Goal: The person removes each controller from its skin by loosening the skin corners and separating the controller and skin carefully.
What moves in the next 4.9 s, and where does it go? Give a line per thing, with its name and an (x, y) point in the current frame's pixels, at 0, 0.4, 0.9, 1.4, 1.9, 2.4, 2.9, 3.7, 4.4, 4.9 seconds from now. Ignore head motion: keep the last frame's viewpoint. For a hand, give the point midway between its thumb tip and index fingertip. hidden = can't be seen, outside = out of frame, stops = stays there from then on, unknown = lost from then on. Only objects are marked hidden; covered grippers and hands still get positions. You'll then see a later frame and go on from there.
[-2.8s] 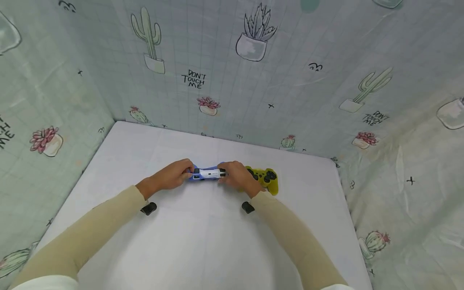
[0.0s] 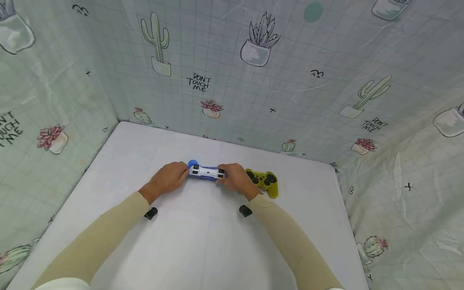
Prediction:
white game controller: (207, 172) (206, 170) (205, 169) (208, 170) (208, 170) (208, 169) (208, 169) (208, 170) (204, 179) (202, 179)
left hand: (186, 173) (185, 167) (186, 166) (184, 171) (183, 169) (186, 166) (194, 167) (192, 167) (189, 174) (188, 173)

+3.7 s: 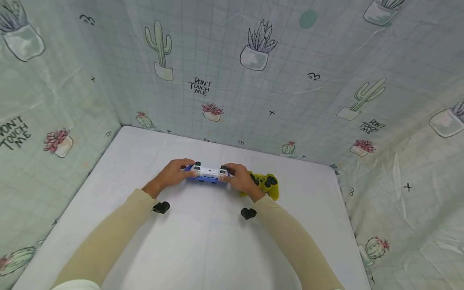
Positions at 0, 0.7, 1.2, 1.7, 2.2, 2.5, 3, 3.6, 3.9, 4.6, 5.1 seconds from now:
white game controller: (210, 172) (205, 181) stops
left hand: (193, 169) (191, 176) (190, 175) (189, 178) (191, 177) (192, 177) (192, 177) (195, 178) (195, 178) (199, 181) (199, 181)
right hand: (219, 173) (218, 178) (221, 178) (219, 182) stops

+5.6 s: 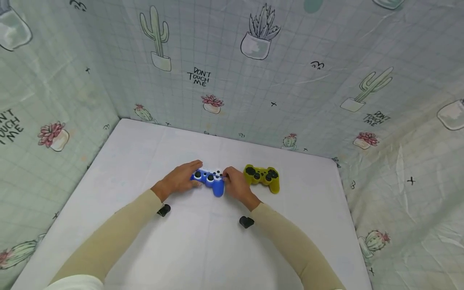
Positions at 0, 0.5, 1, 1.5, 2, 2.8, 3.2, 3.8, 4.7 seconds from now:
right hand: (221, 178) (222, 185) (219, 181) (213, 177) (212, 175) (213, 173) (212, 177) (210, 180) (203, 175)

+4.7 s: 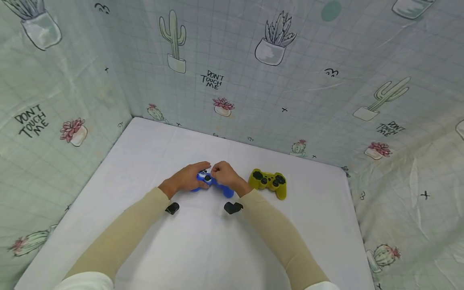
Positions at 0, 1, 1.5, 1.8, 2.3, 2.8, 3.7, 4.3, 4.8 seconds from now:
left hand: (207, 175) (207, 176) (208, 176) (205, 177) (199, 179) stops
right hand: (211, 176) (209, 185) (221, 177) (231, 182) (230, 184) (230, 185) (228, 189) (229, 191) (229, 186)

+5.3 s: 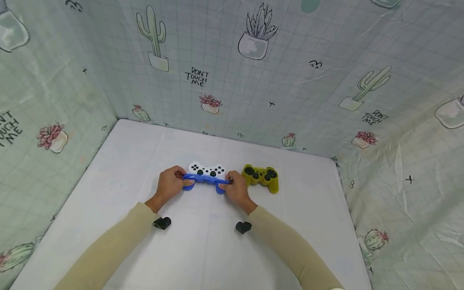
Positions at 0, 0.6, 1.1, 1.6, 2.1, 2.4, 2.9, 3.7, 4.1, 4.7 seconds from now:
right hand: (221, 184) (219, 186) (219, 186) (218, 188) (218, 191) (217, 190) (218, 190) (221, 188) (219, 190) (214, 199)

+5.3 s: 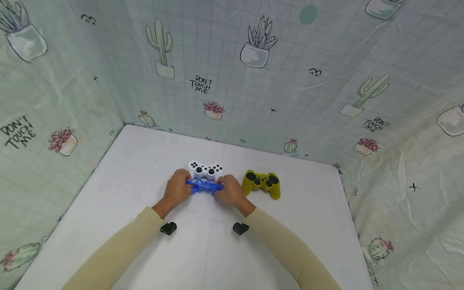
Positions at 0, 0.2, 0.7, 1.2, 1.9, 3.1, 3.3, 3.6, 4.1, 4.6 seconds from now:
blue silicone controller skin: (204, 186) (204, 185) (206, 183) (205, 192) (202, 199) (205, 197) (206, 197) (206, 197) (205, 196) (210, 200)
left hand: (188, 185) (190, 183) (193, 179) (197, 185) (198, 186) (196, 186) (197, 188) (196, 187) (195, 185) (197, 190)
right hand: (214, 191) (215, 190) (218, 178) (212, 188) (214, 196) (219, 193) (219, 194) (220, 193) (218, 190) (218, 188)

